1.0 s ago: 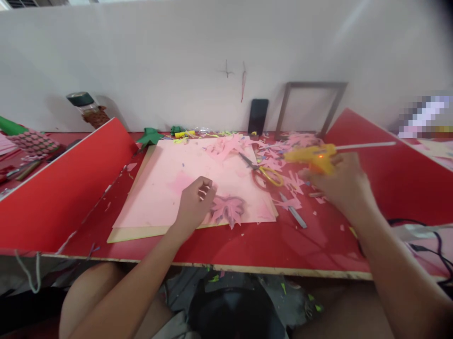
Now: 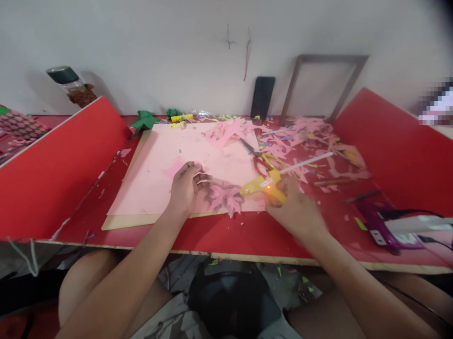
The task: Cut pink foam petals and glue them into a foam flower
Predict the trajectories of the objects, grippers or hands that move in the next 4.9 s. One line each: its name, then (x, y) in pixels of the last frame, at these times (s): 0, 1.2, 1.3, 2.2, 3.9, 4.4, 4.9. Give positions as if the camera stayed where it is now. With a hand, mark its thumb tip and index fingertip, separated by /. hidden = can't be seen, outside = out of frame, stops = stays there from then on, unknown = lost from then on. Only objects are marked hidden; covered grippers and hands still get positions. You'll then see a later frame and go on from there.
yellow hot glue gun: (265, 186) (244, 184) (244, 183) (267, 183) hidden hidden hidden
right hand: (273, 200)/(279, 188) (251, 196)/(258, 185) (254, 195)/(259, 184) (272, 197)/(284, 185) unknown

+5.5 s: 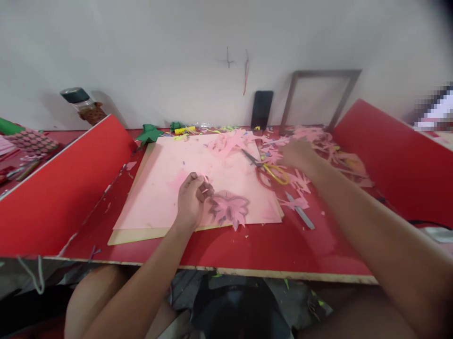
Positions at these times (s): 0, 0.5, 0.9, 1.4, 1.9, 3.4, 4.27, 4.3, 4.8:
thin pink foam strip: (205, 190) (204, 191) (224, 199) (251, 220) (254, 233) (241, 219) (234, 203) (233, 203) (246, 217)
left hand: (205, 177)/(198, 183) (206, 177)/(199, 184) (229, 194)/(224, 202) (250, 220)/(251, 229) (254, 223)/(249, 235) (239, 218)/(239, 217) (216, 199)/(219, 200) (217, 200)/(221, 200) (241, 218)/(240, 220)
right hand: (278, 160)/(281, 155) (272, 137)/(274, 133) (246, 192)/(243, 187) (249, 220)/(250, 222) (253, 230)/(256, 228) (244, 220)/(244, 209) (253, 207)/(256, 217) (253, 207)/(255, 217) (253, 208)/(256, 225)

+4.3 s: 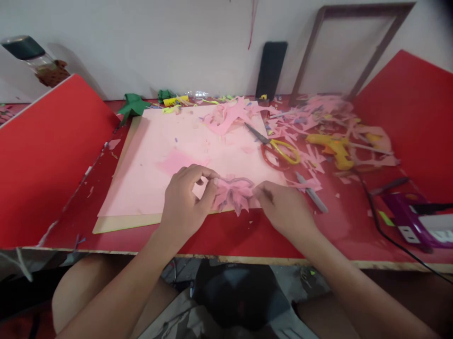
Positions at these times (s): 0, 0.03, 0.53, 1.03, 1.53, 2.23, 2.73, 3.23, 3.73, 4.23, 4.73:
thin pink foam strip: (235, 186) (235, 186) (251, 203) (246, 195) (240, 187) (238, 186) (249, 203) (245, 194) (254, 189) (236, 185) (245, 189)
left hand: (214, 182)/(218, 183) (215, 182)/(220, 183) (245, 204)/(244, 207) (241, 193)/(239, 195) (219, 190)/(224, 191) (216, 188)/(220, 188) (244, 199)/(244, 201) (252, 196)/(245, 203) (198, 165)/(202, 172) (210, 185)/(214, 185) (236, 205)/(242, 199)
right hand: (258, 191)/(260, 201) (257, 191)/(259, 201) (261, 192)/(264, 212) (256, 195)/(258, 210) (259, 191)/(259, 203) (256, 190)/(260, 201) (255, 201)/(265, 215) (247, 199)/(245, 205) (261, 190)/(260, 196) (254, 188)/(259, 198) (254, 189)/(257, 198)

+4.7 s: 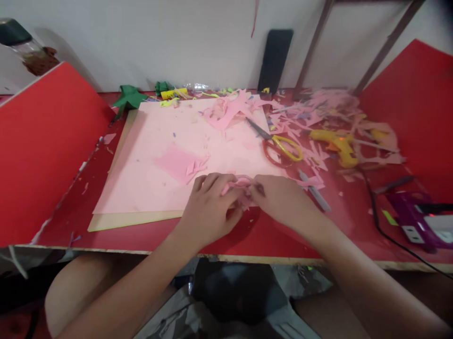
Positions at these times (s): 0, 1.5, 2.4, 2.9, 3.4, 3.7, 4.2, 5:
thin pink foam strip: (246, 186) (250, 188) (249, 189) (248, 188) (237, 183) (238, 183) (238, 184) (235, 186)
left hand: (236, 203)/(242, 196) (183, 170)/(190, 170) (175, 168)/(182, 165) (206, 170)/(206, 166) (216, 182)/(218, 180) (220, 185)/(219, 179) (215, 188)/(218, 183) (213, 193)/(214, 189)
right hand: (255, 186)/(258, 196) (262, 194)/(249, 188) (260, 195)/(248, 191) (262, 194)/(249, 189) stops

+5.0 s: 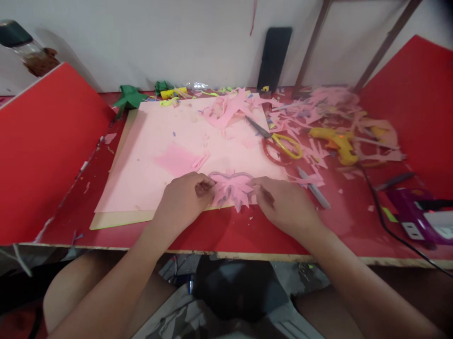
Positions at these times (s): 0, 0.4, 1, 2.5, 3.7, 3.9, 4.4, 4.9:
thin pink foam strip: (235, 184) (234, 182) (235, 184) (231, 179) (243, 195) (237, 200) (231, 183) (232, 184)
left hand: (213, 191)/(214, 187) (214, 188)/(212, 188) (210, 190)/(215, 189) (207, 181)/(206, 182) (233, 198)/(230, 203) (224, 195)/(223, 196) (210, 182)/(210, 187) (208, 185)/(207, 192)
right hand: (260, 191)/(249, 184) (260, 191)/(249, 184) (260, 192)/(250, 186) (260, 190)/(250, 183) (254, 195)/(257, 203) (250, 199)/(253, 207) (257, 190)/(253, 190) (260, 189)/(254, 186)

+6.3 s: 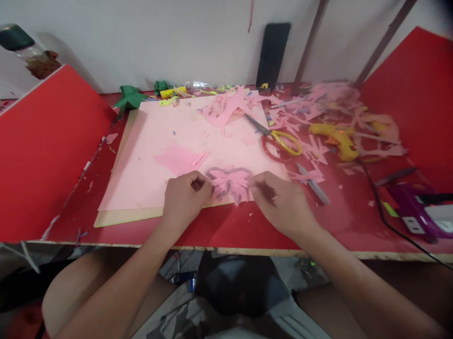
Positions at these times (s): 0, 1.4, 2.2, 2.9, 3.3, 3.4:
thin pink foam strip: (231, 183) (231, 181) (232, 181) (232, 181) (222, 182) (220, 184)
left hand: (208, 182)/(210, 189) (210, 187)/(214, 181) (209, 188)/(215, 181) (207, 187)/(215, 183) stops
right hand: (256, 189)/(250, 189) (255, 188)/(249, 187) (255, 188)/(249, 188) (255, 189)/(248, 188) (239, 193)/(228, 186) (235, 195)/(225, 186)

